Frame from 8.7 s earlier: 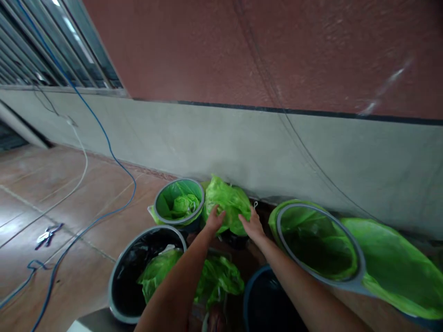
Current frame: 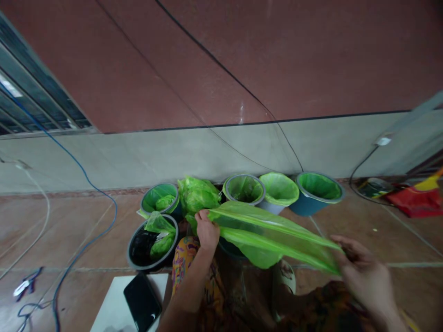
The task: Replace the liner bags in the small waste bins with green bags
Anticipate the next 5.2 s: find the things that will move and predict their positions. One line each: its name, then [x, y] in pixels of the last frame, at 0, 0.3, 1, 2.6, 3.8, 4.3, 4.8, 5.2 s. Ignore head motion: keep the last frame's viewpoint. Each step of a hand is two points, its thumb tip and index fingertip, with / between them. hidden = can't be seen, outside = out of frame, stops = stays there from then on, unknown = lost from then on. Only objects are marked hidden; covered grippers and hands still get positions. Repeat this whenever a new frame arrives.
empty green liner bag: [267, 238] [255, 234] [246, 230] [296, 212] [271, 250] [277, 254] [306, 223] [275, 238]
left hand: [211, 224]/[208, 214] [210, 211]/[208, 210] [239, 230]/[245, 220] [218, 228]/[224, 222] [244, 222]/[246, 226] [237, 229]/[243, 224] [220, 189]/[223, 179] [221, 231]/[228, 224]
right hand: [332, 246]/[329, 239] [305, 245]/[301, 246] [270, 231]/[262, 218] unknown

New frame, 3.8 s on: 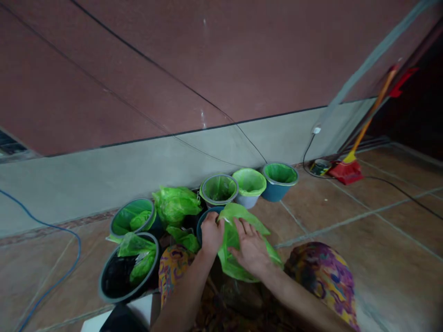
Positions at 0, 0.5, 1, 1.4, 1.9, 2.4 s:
empty green liner bag: [244, 238] [250, 240] [262, 207] [249, 227] [254, 209] [238, 226]
left hand: [218, 219]/[220, 222] [214, 228]/[219, 222] [189, 193]/[191, 184] [201, 234]/[207, 226] [189, 219]/[192, 210] [215, 237]/[214, 217]
right hand: [238, 243]/[238, 218] [281, 214]/[273, 203] [328, 190]/[316, 171] [293, 240]/[279, 231] [307, 209]/[299, 197] [257, 222]/[246, 215]

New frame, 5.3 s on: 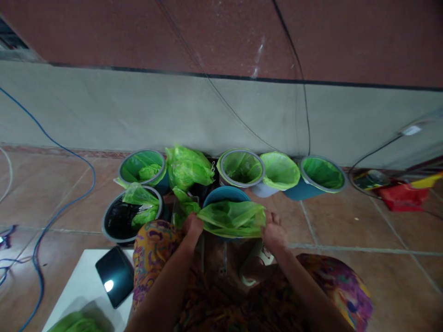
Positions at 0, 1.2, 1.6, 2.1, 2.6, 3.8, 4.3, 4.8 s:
empty green liner bag: [233, 219] [240, 217] [235, 214] [235, 214] [232, 212] [229, 211] [225, 207] [227, 219]

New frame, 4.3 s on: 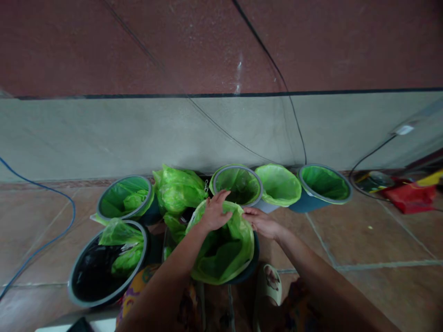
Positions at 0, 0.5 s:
empty green liner bag: [221, 243] [226, 255]
left hand: [230, 213]/[229, 194] [220, 221]/[220, 226]
right hand: [241, 216]/[240, 218] [245, 223]/[246, 227]

